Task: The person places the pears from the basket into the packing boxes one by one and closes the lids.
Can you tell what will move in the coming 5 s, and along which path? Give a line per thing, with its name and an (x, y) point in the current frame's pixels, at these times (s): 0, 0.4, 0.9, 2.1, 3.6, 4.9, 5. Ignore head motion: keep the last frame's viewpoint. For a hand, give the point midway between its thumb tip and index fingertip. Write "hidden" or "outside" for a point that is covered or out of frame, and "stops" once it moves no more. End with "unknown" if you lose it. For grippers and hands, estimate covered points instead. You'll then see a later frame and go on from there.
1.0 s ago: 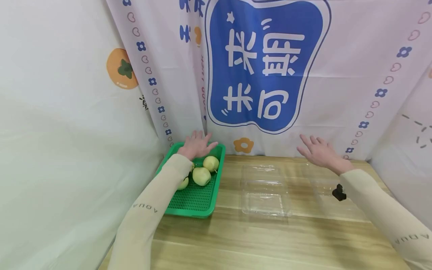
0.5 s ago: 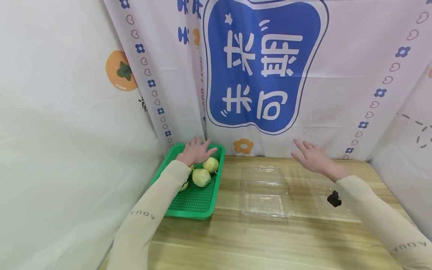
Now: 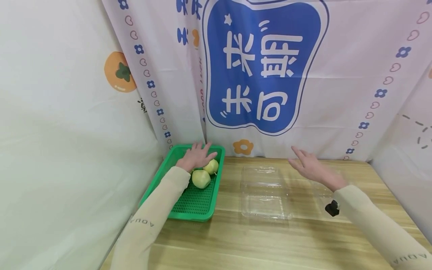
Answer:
left hand: (208, 148) (207, 152) (208, 154) (202, 163) (201, 171) (203, 176) (202, 177)
right hand: (284, 153) (284, 159) (283, 166) (282, 181) (278, 185) (274, 187) (274, 187)

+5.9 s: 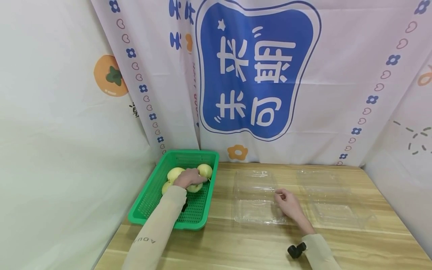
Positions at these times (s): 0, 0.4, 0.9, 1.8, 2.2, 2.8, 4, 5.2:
pale yellow pear: (194, 184) (196, 180) (202, 175) (210, 170) (215, 167) (222, 165) (235, 173) (249, 187)
left hand: (197, 176) (198, 171) (203, 167) (212, 164) (217, 162) (223, 158) (236, 165) (250, 179)

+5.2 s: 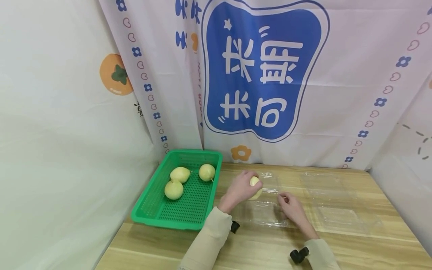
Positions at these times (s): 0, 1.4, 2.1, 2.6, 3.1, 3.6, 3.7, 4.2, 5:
pale yellow pear: (253, 188) (264, 204) (268, 210) stops
left hand: (254, 180) (267, 198) (272, 203) (274, 206) (273, 203) (273, 204) (272, 203) (266, 197) (263, 189)

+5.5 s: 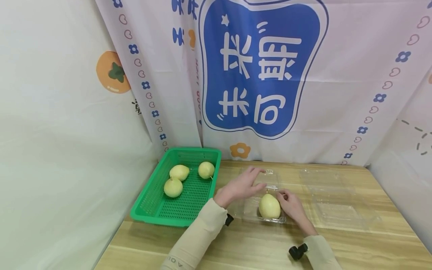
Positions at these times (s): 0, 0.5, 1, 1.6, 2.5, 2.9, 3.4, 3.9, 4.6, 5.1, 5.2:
left hand: (260, 177) (254, 170) (246, 166) (235, 162) (213, 159) (208, 159) (205, 160) stops

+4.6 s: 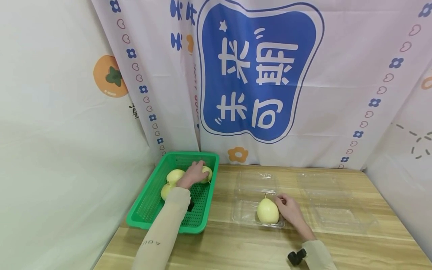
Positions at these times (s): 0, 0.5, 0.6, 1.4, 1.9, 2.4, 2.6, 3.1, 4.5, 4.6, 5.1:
pale yellow pear: (205, 175) (205, 175) (205, 175) (205, 175) (204, 176) (204, 177) (203, 177) (202, 178) (204, 170) (206, 169) (212, 167)
left hand: (201, 167) (201, 167) (201, 167) (204, 168) (204, 169) (203, 171) (203, 171) (203, 171) (205, 163) (206, 162) (213, 160)

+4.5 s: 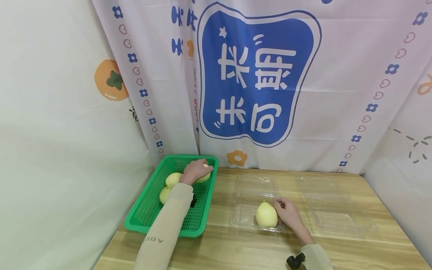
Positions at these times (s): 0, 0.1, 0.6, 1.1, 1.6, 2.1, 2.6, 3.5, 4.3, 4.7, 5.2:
pale yellow pear: (203, 173) (205, 172) (212, 170) (220, 170) (227, 173) (235, 176) (240, 181) (246, 195) (248, 203) stops
left hand: (205, 166) (206, 165) (212, 162) (221, 164) (228, 165) (235, 166) (241, 173) (246, 188) (250, 195) stops

